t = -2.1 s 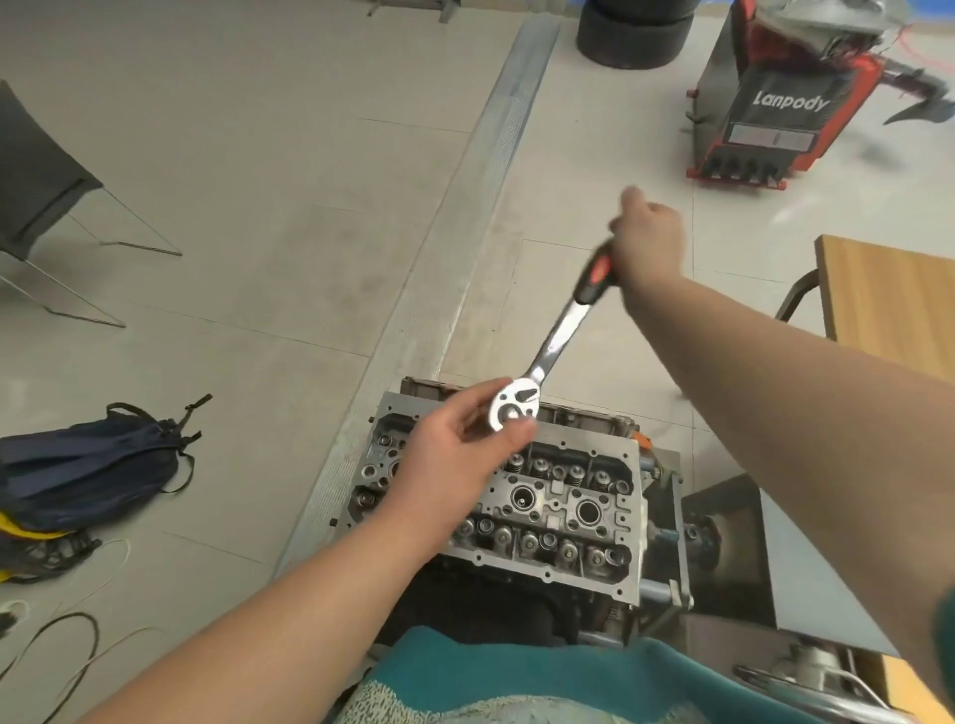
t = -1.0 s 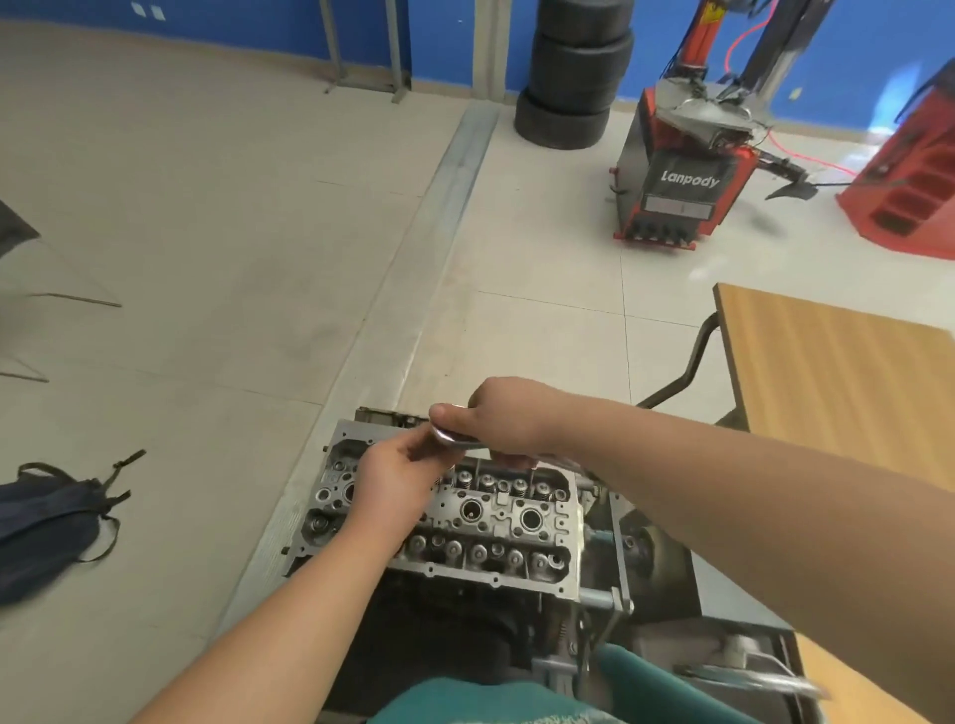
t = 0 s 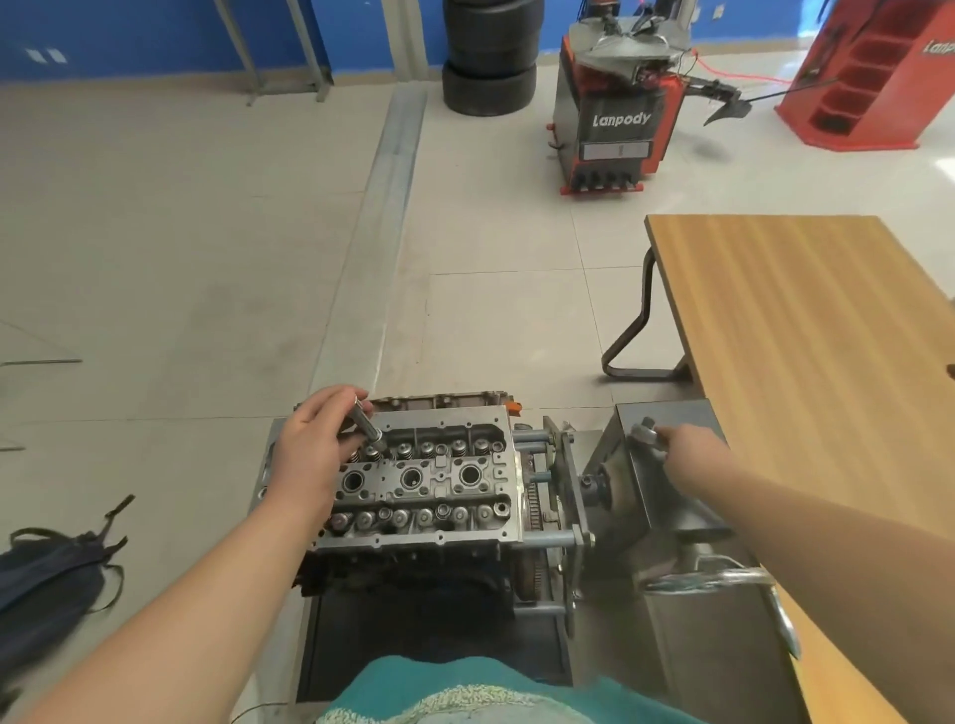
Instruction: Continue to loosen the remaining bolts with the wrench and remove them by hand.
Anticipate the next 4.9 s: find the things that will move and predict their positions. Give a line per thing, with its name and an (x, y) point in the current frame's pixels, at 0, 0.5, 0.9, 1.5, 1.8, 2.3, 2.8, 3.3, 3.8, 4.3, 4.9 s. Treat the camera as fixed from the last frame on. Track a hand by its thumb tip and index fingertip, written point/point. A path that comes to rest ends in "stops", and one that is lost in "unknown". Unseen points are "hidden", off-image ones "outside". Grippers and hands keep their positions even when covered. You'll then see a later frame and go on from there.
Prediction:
ratchet wrench with red and black handle: (664, 448) (652, 439) (629, 421) (641, 460) stops
steel socket extension bar: (366, 425) (368, 428) (367, 426) (354, 417) (353, 429) (354, 417) (356, 412) (356, 411) (363, 406) (354, 416) (361, 411)
left hand: (353, 393)/(367, 394) (343, 398)/(361, 395) (345, 393)/(366, 394) (351, 388)/(383, 402) (354, 418)/(375, 412) (371, 440)/(375, 422) (368, 432)/(375, 420) (364, 417)/(369, 421) (370, 428)/(371, 421) (375, 439)/(373, 419) (373, 427)/(375, 426)
right hand: (684, 456)/(653, 435) (648, 451)/(653, 417) (609, 415)/(608, 392) (346, 413)/(357, 402) (344, 388)/(367, 390) (348, 391)/(369, 390) (358, 405)/(355, 395) (337, 407)/(336, 383) (318, 398)/(363, 388) (332, 386)/(371, 394) (333, 407)/(334, 386)

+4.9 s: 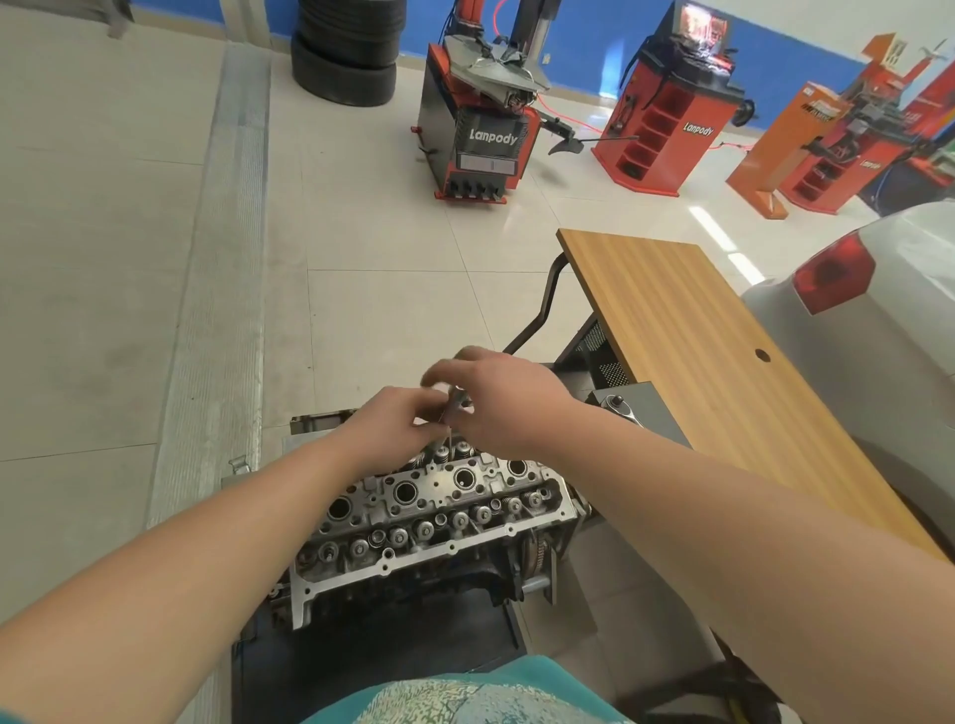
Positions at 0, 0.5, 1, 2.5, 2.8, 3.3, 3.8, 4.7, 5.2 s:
left hand: (445, 429)/(459, 427) (463, 434)/(455, 422) (456, 432)/(461, 420) (446, 427)/(460, 418) (457, 435)/(455, 418) (449, 432)/(459, 427) (465, 444)/(448, 423) (430, 483)/(424, 452) (455, 427)/(464, 402)
right hand: (447, 409)/(430, 388) (445, 381)/(465, 380) (463, 388)/(452, 390) (468, 394)/(443, 403) (455, 385)/(446, 391) (440, 419)/(424, 390) (447, 389)/(462, 386) (468, 356)/(467, 347) (442, 374)/(453, 362)

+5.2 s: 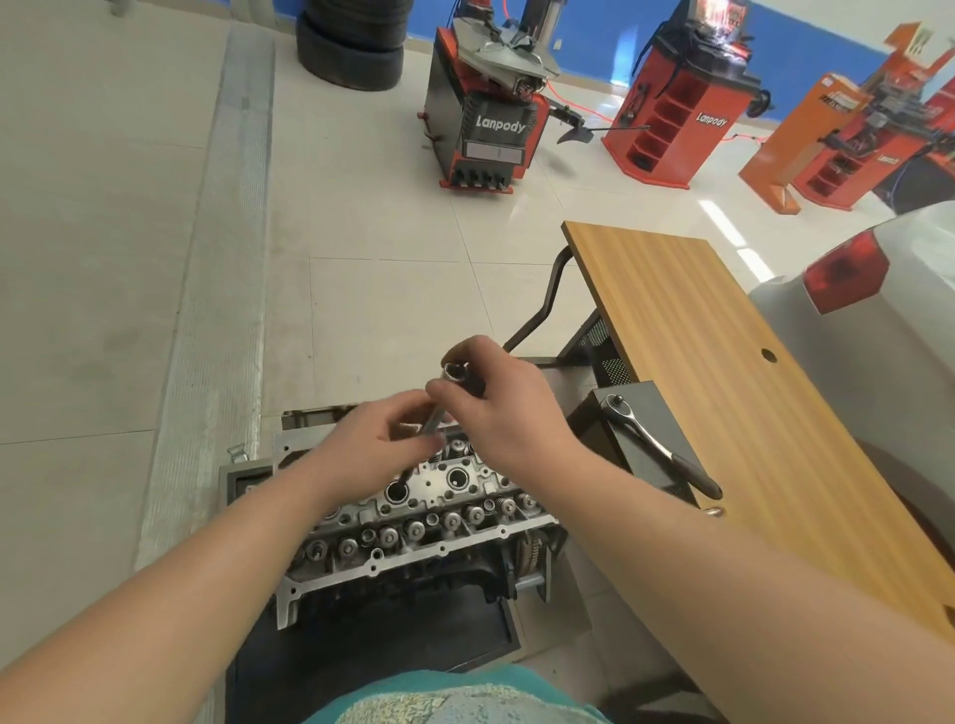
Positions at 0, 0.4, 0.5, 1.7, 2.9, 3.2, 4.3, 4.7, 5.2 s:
ratchet wrench with red and black handle: (658, 446) (658, 446) (671, 445) (745, 448) (478, 532) (423, 411) (378, 406) (358, 404) (498, 427)
steel socket extension bar: (434, 418) (458, 428) (466, 433) (574, 430) (378, 451) (365, 433) (353, 443) (339, 438) (370, 438)
left hand: (446, 429)/(456, 403) (471, 425)/(465, 444) (479, 432)/(478, 433) (586, 414)/(551, 467) (371, 432)/(366, 478) (334, 397)/(341, 387) (316, 501)/(284, 487) (323, 377)/(335, 358) (384, 349)/(413, 359)
right hand: (433, 375)/(445, 363) (586, 429)/(585, 418) (624, 446)/(619, 425) (646, 380)/(638, 441) (410, 387)/(394, 457) (391, 426)/(397, 415) (371, 430)/(385, 420) (358, 426)/(383, 389) (509, 457)/(520, 443)

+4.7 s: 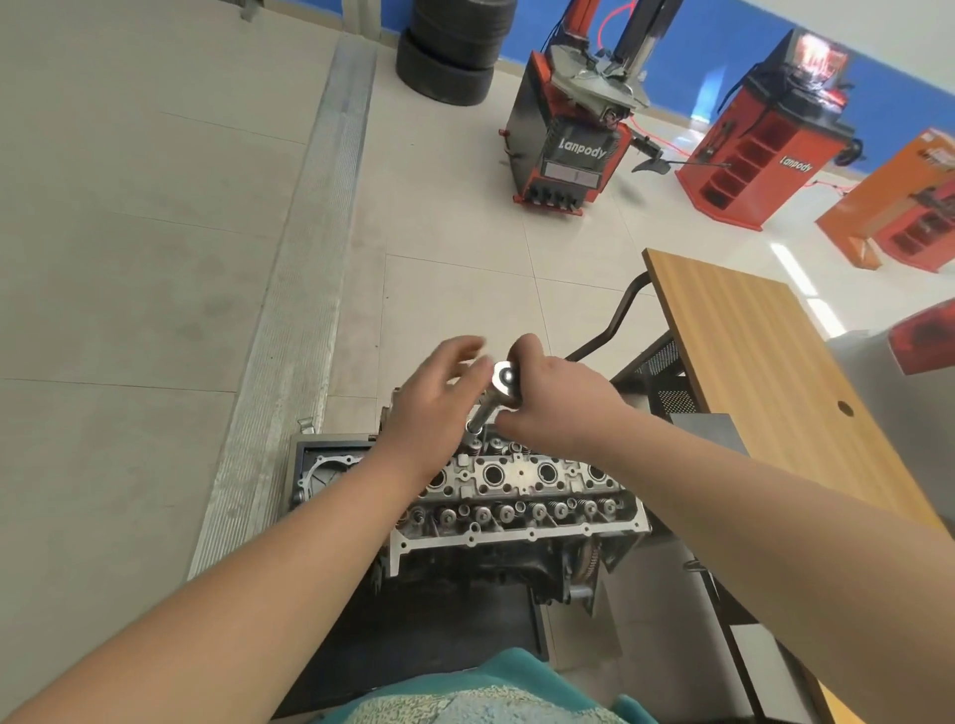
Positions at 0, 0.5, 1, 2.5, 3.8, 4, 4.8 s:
ratchet wrench with red and black handle: (515, 384) (621, 423) (635, 415) (626, 371) (537, 324) (566, 374) (609, 408)
steel socket extension bar: (483, 412) (510, 416) (536, 420) (538, 413) hidden hidden hidden
left hand: (489, 356)/(492, 341) (523, 341)/(547, 354) (545, 346)/(550, 376) (510, 337)/(542, 357) (521, 408)/(516, 378) (519, 396)/(509, 364) (511, 408)/(534, 382)
right hand: (495, 405)/(519, 376) (623, 455)/(635, 444) (688, 403)/(668, 412) (665, 339)/(675, 357) (532, 280)/(522, 251) (543, 348)/(571, 382) (505, 389)/(535, 404)

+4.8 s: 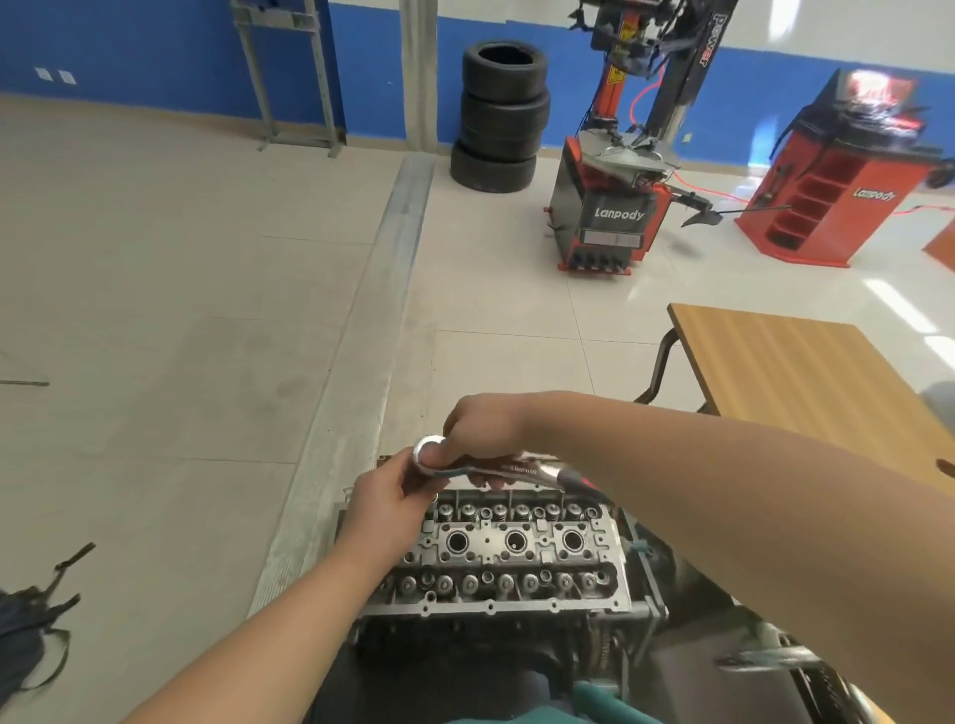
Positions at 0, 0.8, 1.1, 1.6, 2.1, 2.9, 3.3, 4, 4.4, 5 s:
ratchet wrench with red and black handle: (519, 472) (716, 566) (742, 550) (707, 517) (714, 504) (709, 486) (709, 486) (709, 486) (709, 486) hidden
left hand: (443, 473)/(451, 447) (428, 464)/(429, 447) (438, 469)/(434, 454) (445, 469)/(438, 455) (437, 474)/(443, 458) (444, 460)/(440, 448) (428, 485)/(433, 483) (437, 486)/(442, 477) (441, 492)/(437, 475) (433, 482)/(434, 486)
right hand: (422, 455)/(460, 469) (677, 518)/(667, 494) (739, 519)/(709, 488) (715, 525)/(709, 500) (717, 517)/(724, 513) (544, 428)/(541, 420) (415, 447)/(428, 441) (441, 462)/(434, 453) (422, 454)/(444, 452) (452, 467)/(423, 462)

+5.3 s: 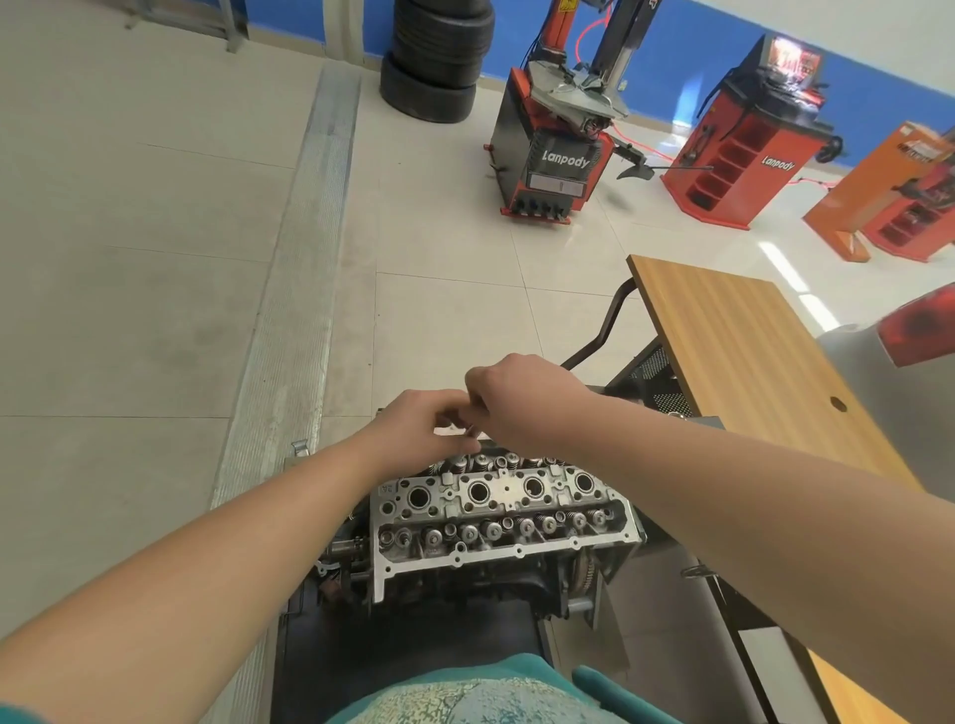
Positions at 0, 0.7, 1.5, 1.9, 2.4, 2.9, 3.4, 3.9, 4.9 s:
left hand: (471, 445)/(484, 429) (482, 450)/(472, 429) (477, 447)/(482, 432) (471, 442)/(482, 432) (478, 441)/(477, 435) (485, 439)/(483, 430) (464, 431)/(465, 436) (466, 434)/(463, 426) (468, 439)/(475, 431)
right hand: (472, 402)/(490, 406) (458, 410)/(491, 398) (484, 406)/(472, 407) (486, 409)/(457, 407) (454, 402)/(470, 381) (472, 391)/(486, 390) (482, 413)/(466, 426) (450, 424)/(448, 391) (481, 413)/(449, 412)

